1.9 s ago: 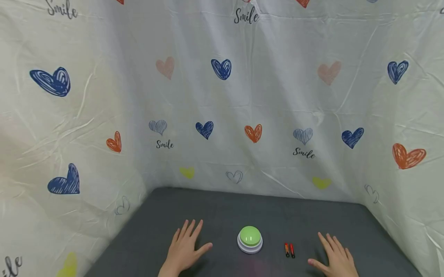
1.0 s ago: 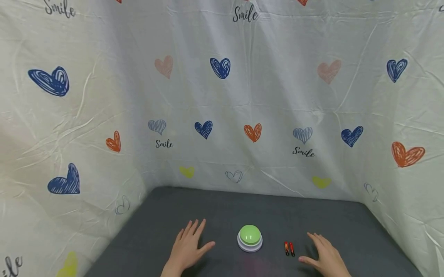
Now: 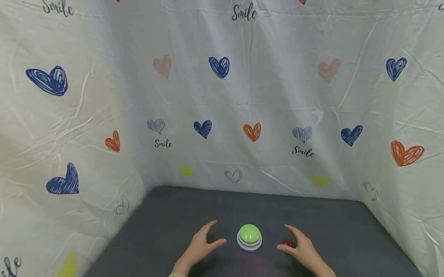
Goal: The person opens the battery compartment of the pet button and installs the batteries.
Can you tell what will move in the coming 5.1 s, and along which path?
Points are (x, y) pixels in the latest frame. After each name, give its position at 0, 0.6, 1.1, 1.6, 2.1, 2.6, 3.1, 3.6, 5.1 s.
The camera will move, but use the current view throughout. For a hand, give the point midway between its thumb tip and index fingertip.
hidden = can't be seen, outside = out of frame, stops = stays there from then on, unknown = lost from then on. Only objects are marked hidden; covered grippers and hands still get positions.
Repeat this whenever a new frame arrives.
left hand: (208, 226) (217, 229) (223, 229) (229, 230) (232, 232) (232, 234) (233, 232) (231, 230) (229, 229)
right hand: (266, 231) (253, 229) (246, 230) (243, 232) (240, 232) (240, 233) (241, 232) (243, 228) (247, 223)

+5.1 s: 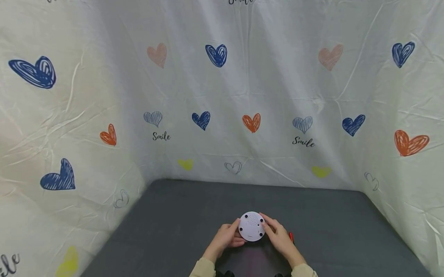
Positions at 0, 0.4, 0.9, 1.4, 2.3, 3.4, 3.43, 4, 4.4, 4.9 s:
green and white pet button: (252, 226) (251, 229) (252, 229) (251, 234) (248, 234) (248, 233) stops
left hand: (229, 222) (228, 225) (233, 222) (235, 230) (233, 229) stops
right hand: (246, 216) (246, 218) (247, 219) (246, 222) (239, 233) (235, 239) (235, 239) (238, 238) stops

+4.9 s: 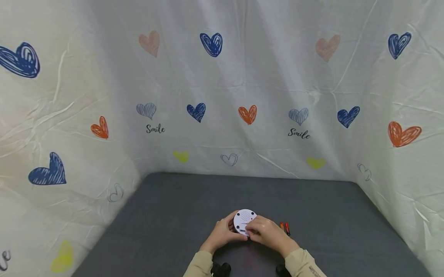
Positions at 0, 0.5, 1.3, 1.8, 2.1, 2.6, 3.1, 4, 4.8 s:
white battery cover: (245, 227) (246, 226) (263, 224) (301, 220) (312, 223) (314, 228) (314, 229) (319, 229) (319, 229)
right hand: (233, 228) (234, 228) (248, 221) (287, 220) (298, 222) (301, 227) (299, 226) (274, 219) (271, 222)

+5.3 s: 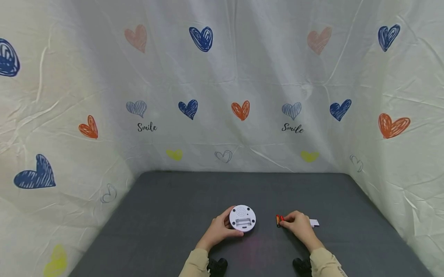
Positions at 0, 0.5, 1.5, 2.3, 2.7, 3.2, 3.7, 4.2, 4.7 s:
red and black battery: (282, 219) (282, 218) (254, 217) (244, 221) stops
right hand: (267, 219) (269, 217) (241, 215) (231, 218) (230, 219) (238, 215) (236, 216) stops

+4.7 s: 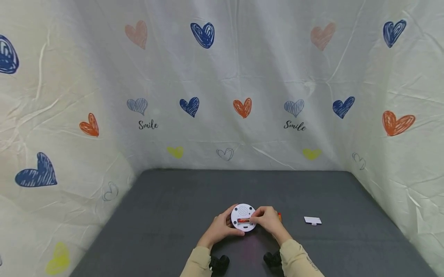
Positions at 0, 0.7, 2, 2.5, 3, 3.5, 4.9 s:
red and black battery: (280, 216) (280, 216) (280, 216) (280, 217) (282, 213) (275, 211) (250, 214)
right hand: (237, 216) (239, 215) (265, 211) (264, 215) (266, 211) (258, 208) (236, 212)

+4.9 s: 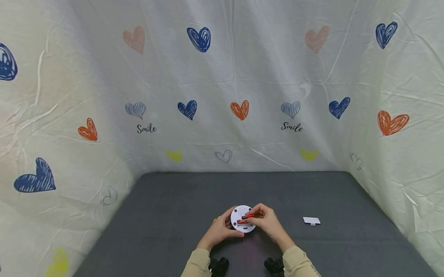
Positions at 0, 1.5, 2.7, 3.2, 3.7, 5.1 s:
red and black battery: (248, 215) (242, 222) (243, 222) (242, 222) hidden (246, 224)
right hand: (235, 214) (229, 222) (225, 222) (226, 222) (227, 221) (260, 212)

